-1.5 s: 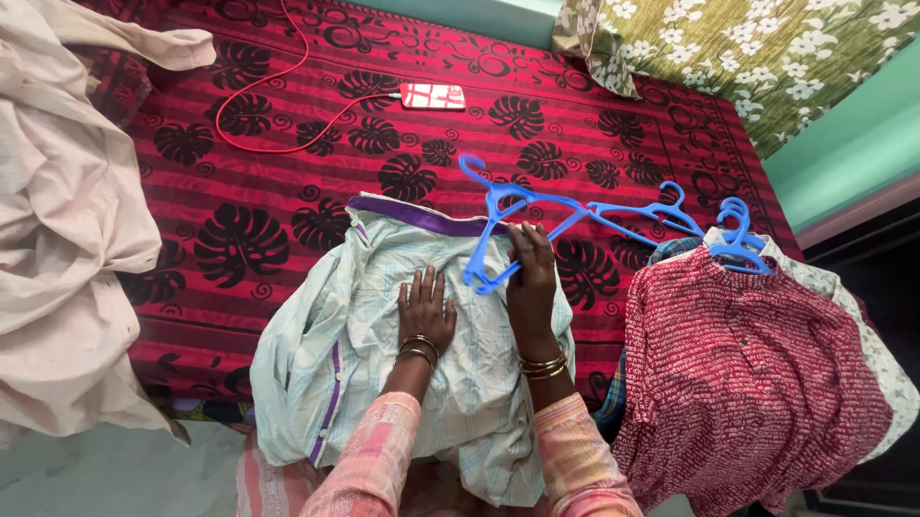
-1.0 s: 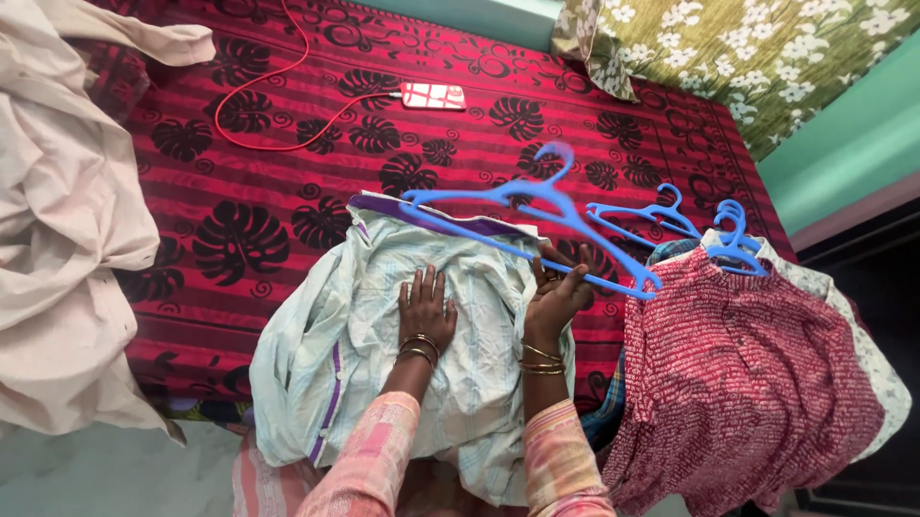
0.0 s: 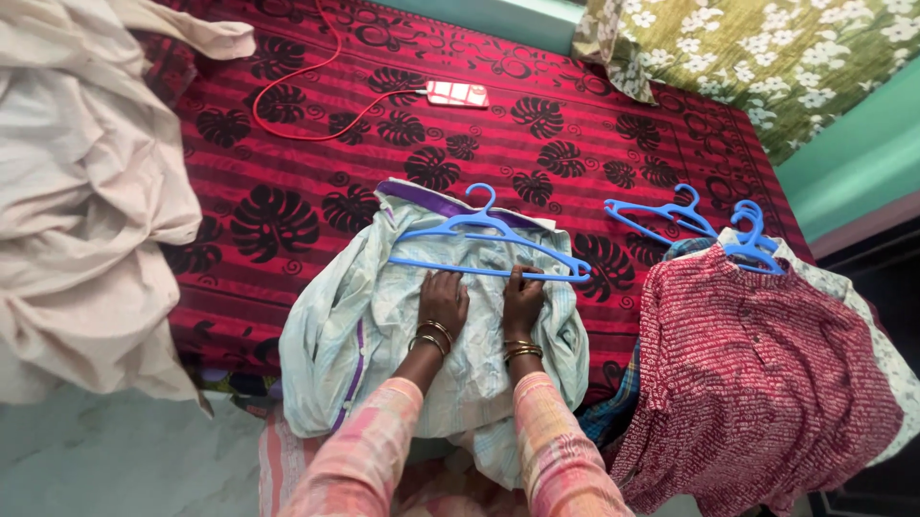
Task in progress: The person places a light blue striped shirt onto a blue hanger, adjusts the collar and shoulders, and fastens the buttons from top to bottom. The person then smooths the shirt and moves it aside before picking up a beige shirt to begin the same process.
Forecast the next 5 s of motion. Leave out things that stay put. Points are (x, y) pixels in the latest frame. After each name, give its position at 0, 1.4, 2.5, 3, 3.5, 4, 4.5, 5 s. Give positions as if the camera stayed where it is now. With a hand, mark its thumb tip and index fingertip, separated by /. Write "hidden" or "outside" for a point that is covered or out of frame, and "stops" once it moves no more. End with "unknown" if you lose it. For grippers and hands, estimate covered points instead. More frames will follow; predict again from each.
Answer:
blue plastic hanger: (482, 225) (443, 224) (444, 231) (445, 238) (432, 234) (434, 223) stops
left hand: (465, 288)/(460, 272) (373, 271)/(370, 264) (316, 318)/(291, 317) (245, 230)/(237, 232) (378, 259)/(367, 245) (432, 287)/(450, 260) (438, 289)/(442, 275) (441, 291)/(445, 276)
right hand: (516, 268)/(520, 273) (482, 264)/(490, 280) (480, 263)/(481, 279) (482, 267)/(485, 280) (468, 270)/(476, 288) (480, 268)/(477, 283) (559, 275)/(582, 274) (594, 249)/(600, 253)

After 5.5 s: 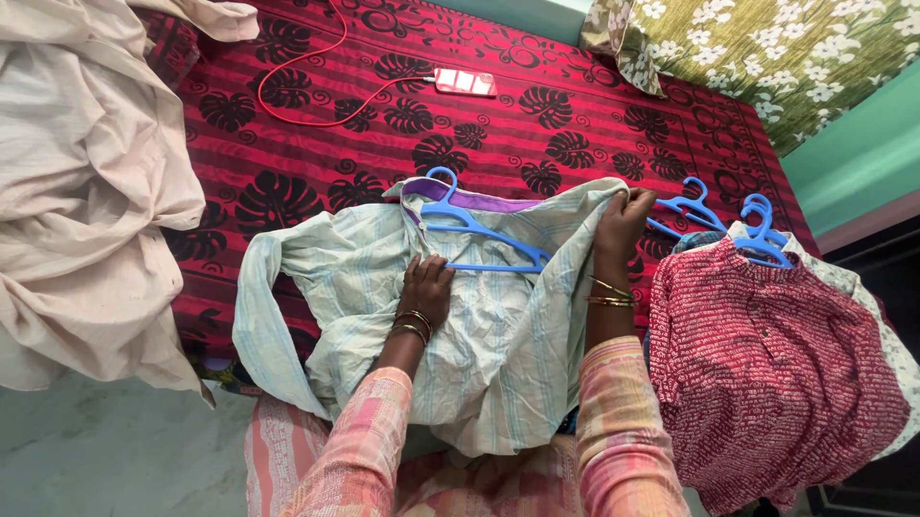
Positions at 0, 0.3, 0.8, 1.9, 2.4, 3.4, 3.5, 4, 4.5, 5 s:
blue plastic hanger: (444, 211) (441, 210) (443, 210) (465, 230) stops
light blue striped shirt: (446, 313) (437, 316) (444, 315) (441, 316) (439, 314) (439, 315) (443, 316) (442, 318) (435, 320) (427, 320)
left hand: (448, 282)/(452, 269) (449, 284)/(453, 267) (449, 282)/(453, 267) (429, 274)/(435, 251) (438, 250)/(430, 253) (461, 263)/(455, 265) (464, 271)/(457, 272) (466, 278)/(457, 270) (435, 311)/(423, 308) (434, 280)/(421, 247)
right hand: (621, 188)/(625, 193) (555, 216)/(553, 218) (505, 270)/(507, 257) (475, 265)/(476, 264) (478, 267)/(479, 270) (511, 256)/(521, 271) (513, 256)/(523, 259) (508, 298)/(522, 286) (460, 366)/(472, 346) (484, 271)/(486, 264)

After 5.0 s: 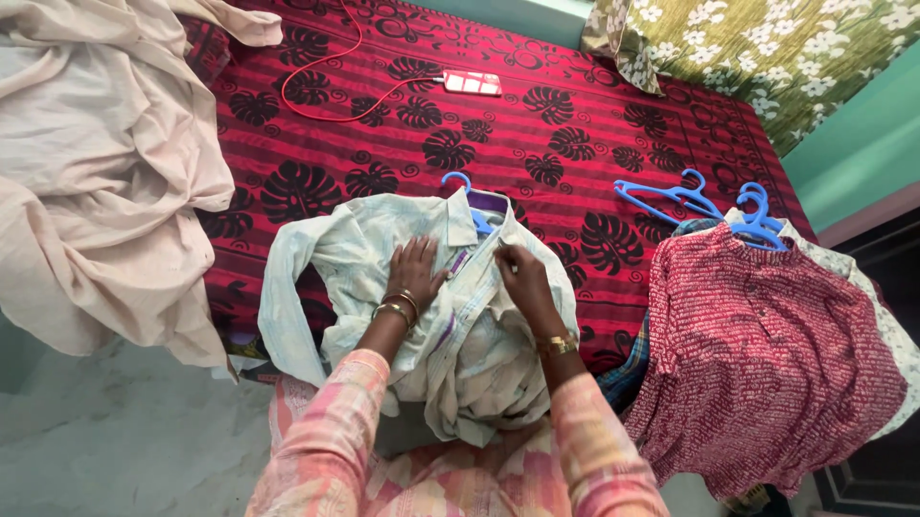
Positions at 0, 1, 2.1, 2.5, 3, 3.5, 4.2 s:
blue plastic hanger: (477, 218) (501, 180) (651, 206) (806, 229) (734, 235) (679, 212) (654, 211)
light blue striped shirt: (443, 304) (451, 287) (511, 321) (581, 354) (573, 372) (540, 363) (525, 364)
left hand: (448, 269)/(437, 238) (442, 287)/(414, 255) (526, 207)/(510, 191) (609, 205)/(586, 188) (612, 224)/(592, 176) (581, 211)/(559, 170) (568, 213)/(538, 179)
right hand: (496, 258)/(497, 252) (510, 206)/(522, 190) (649, 222)/(678, 205) (779, 235)/(819, 220) (812, 263)/(878, 231) (720, 260)/(801, 216) (698, 279)/(722, 246)

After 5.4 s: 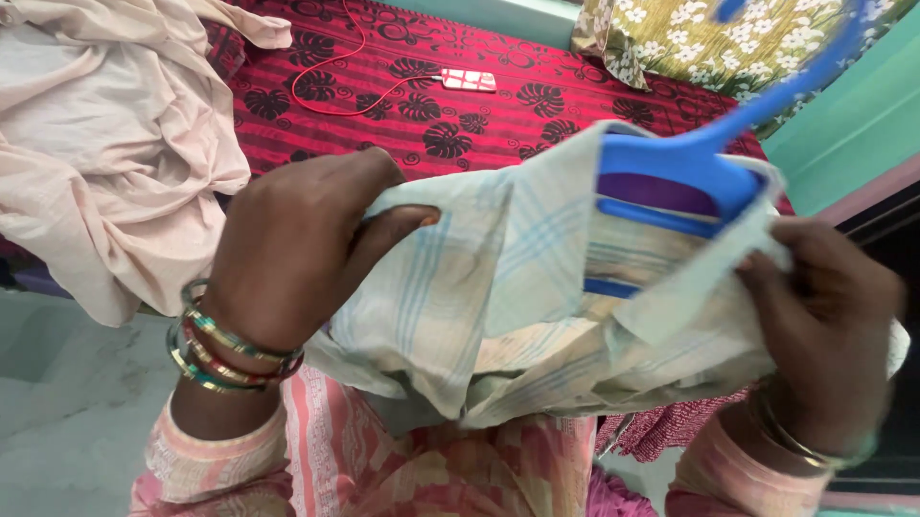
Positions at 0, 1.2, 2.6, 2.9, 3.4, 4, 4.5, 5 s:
blue plastic hanger: (676, 162) (485, 198) stops
light blue striped shirt: (539, 287) (476, 290) (472, 294) stops
left hand: (428, 217)/(382, 197) (465, 216)/(467, 209) (477, 239)/(475, 237) stops
right hand: (738, 251)/(747, 225) (515, 223)/(514, 216) (489, 238)/(492, 239) (490, 239)/(495, 239) (486, 239)/(489, 238) (488, 242)/(493, 242) (502, 238)/(501, 239) (489, 244)/(492, 241)

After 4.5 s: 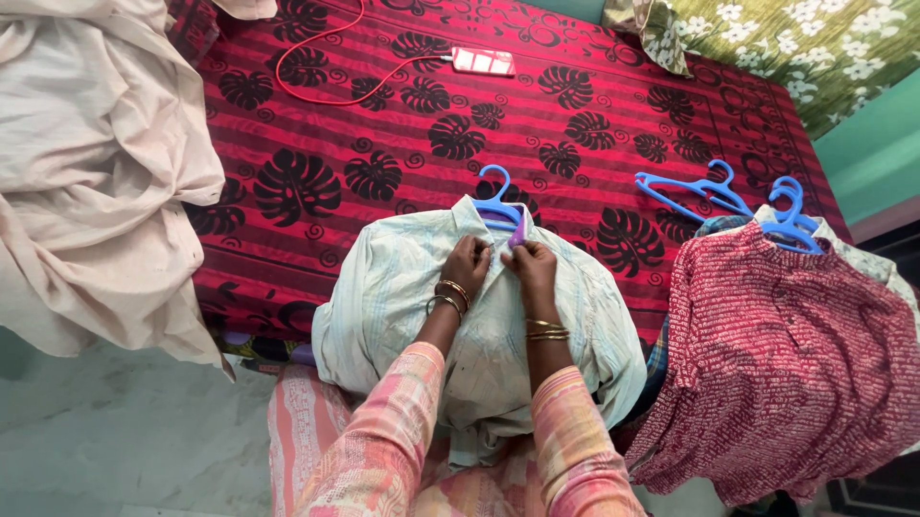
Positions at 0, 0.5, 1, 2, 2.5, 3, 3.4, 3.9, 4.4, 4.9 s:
right hand: (516, 247)/(515, 248) (501, 259)/(505, 255) (499, 258)/(500, 257) (503, 257)/(504, 255) (500, 256)/(503, 257) (497, 254)/(502, 254) (496, 258)/(501, 258) (495, 257)/(500, 256) (501, 255)/(504, 248) (503, 258)/(507, 250)

